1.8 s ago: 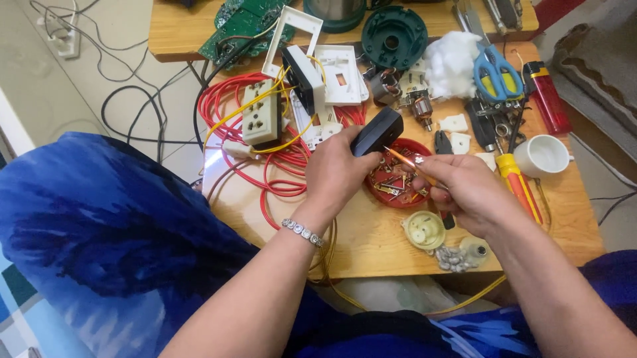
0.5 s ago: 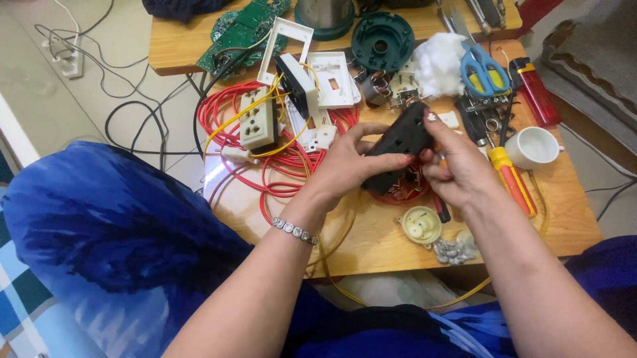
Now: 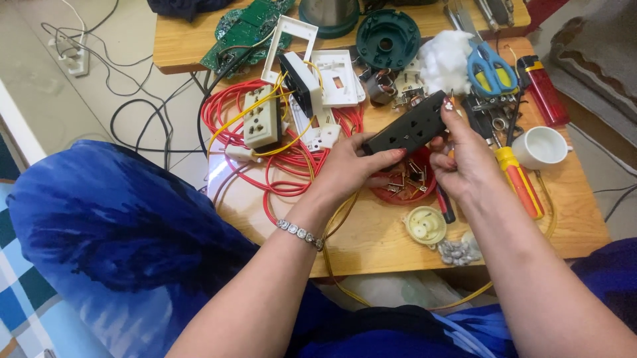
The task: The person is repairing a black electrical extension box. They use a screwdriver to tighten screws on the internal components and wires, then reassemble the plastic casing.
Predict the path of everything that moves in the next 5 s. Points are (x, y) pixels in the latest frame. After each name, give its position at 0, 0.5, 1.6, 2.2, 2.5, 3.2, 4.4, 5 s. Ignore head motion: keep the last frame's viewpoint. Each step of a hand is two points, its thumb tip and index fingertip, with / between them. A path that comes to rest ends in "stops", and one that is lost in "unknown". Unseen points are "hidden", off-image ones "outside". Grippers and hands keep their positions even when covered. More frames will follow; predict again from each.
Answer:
black extension box: (406, 129) (388, 113) (389, 121) stops
thin orange screwdriver: (451, 152) (446, 110) (415, 161) (419, 163) (418, 160) (411, 158) (414, 167) (415, 164)
left hand: (403, 154)/(384, 139) (379, 143)/(362, 123) (378, 151)/(365, 127) stops
right hand: (444, 101)/(446, 118) (442, 114)/(436, 122) (416, 174)/(417, 156) (416, 173)/(414, 153) (420, 173)/(419, 153) (419, 172)/(413, 161) (429, 166)/(417, 175) (411, 177)/(422, 166)

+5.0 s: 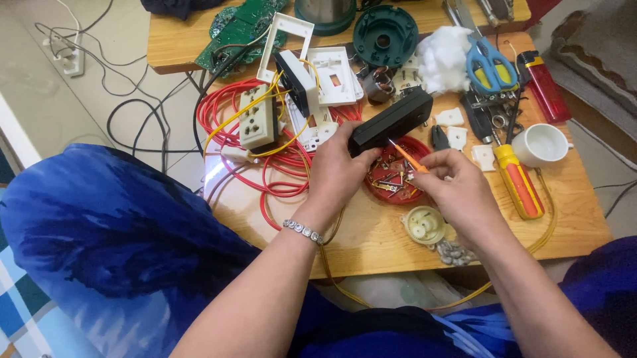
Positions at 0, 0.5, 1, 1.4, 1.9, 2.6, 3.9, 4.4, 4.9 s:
right hand: (410, 176)/(421, 165) (412, 179)/(420, 168) (414, 172)/(414, 171) (415, 179)/(420, 169) (413, 178)/(419, 167) (423, 165)/(413, 163) (414, 166)/(406, 164) (406, 170)/(405, 166) (411, 165)/(403, 163)

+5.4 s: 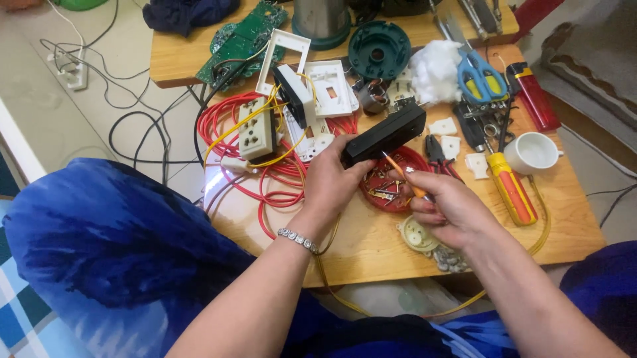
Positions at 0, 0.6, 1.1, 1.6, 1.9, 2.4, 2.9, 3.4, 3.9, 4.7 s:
black extension box: (385, 135) (380, 111) (341, 84) (323, 104) (349, 109) (352, 144) (343, 141) (333, 137) (359, 127) (443, 113)
thin orange screwdriver: (408, 180) (430, 146) (465, 145) stops
left hand: (373, 165)/(361, 139) (380, 145)/(358, 126) (368, 116)/(350, 106) (328, 103)/(335, 114) (363, 120)/(356, 123) (341, 94)/(340, 107) (281, 85)/(342, 75) (272, 86)/(333, 83) (292, 85)/(349, 89) (404, 180)/(411, 174)
right hand: (404, 172)/(396, 175) (433, 141)/(425, 152) (385, 146)/(383, 146) (375, 169)/(366, 160) (365, 159)/(381, 142) (357, 182)/(361, 162) (363, 173)/(354, 166) (336, 193)/(355, 158) (372, 163)/(356, 156) (445, 111)/(435, 121)

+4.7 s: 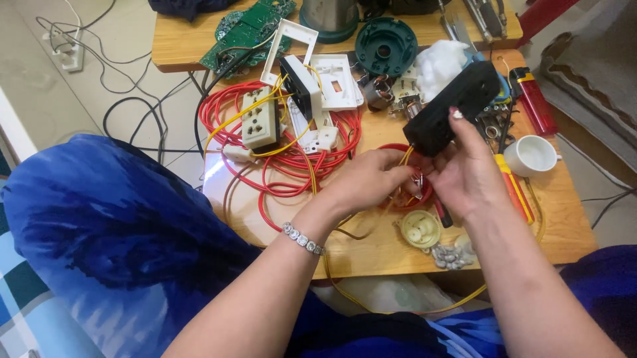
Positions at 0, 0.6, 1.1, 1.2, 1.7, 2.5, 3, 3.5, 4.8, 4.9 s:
black extension box: (453, 107) (491, 111) (472, 97) (472, 93) (463, 79) (488, 79) (482, 72) (512, 82) stops
long yellow twin cable: (330, 279) (332, 280) (332, 281) (333, 280) (333, 279) (336, 280) (339, 276) (347, 272) (354, 267) (359, 265)
left hand: (409, 174)/(415, 169) (430, 192)/(418, 189) (431, 196)/(405, 153) (402, 156)/(402, 184) (382, 159)/(383, 154) (378, 148)/(367, 176) (381, 138)/(379, 149) (394, 148)/(385, 119) (315, 141)/(304, 147) (324, 134)/(312, 137)
right hand: (455, 106)/(443, 116) (496, 109)/(480, 112) (463, 116)/(451, 109) (466, 110)/(457, 107) (406, 137)/(389, 149) (463, 128)/(450, 153) (435, 154)/(419, 167) (461, 145)/(452, 161) (358, 165)/(364, 194) (358, 156)/(362, 184)

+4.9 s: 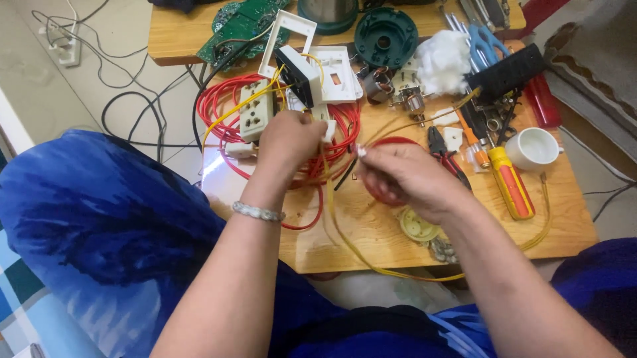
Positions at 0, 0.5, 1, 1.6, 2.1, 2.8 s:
long yellow twin cable: (358, 258) (366, 264) (385, 272) (381, 288) (380, 293) (351, 289)
left hand: (325, 127)/(312, 130) (333, 133)/(318, 124) (421, 160)/(404, 138) (403, 160)/(399, 144) (403, 158)/(400, 145) (403, 129)/(394, 146)
right hand: (358, 148)/(362, 177) (393, 192)/(401, 202) (527, 196)/(536, 209) (554, 214)/(555, 216) (564, 206)/(564, 208) (454, 125)/(451, 114)

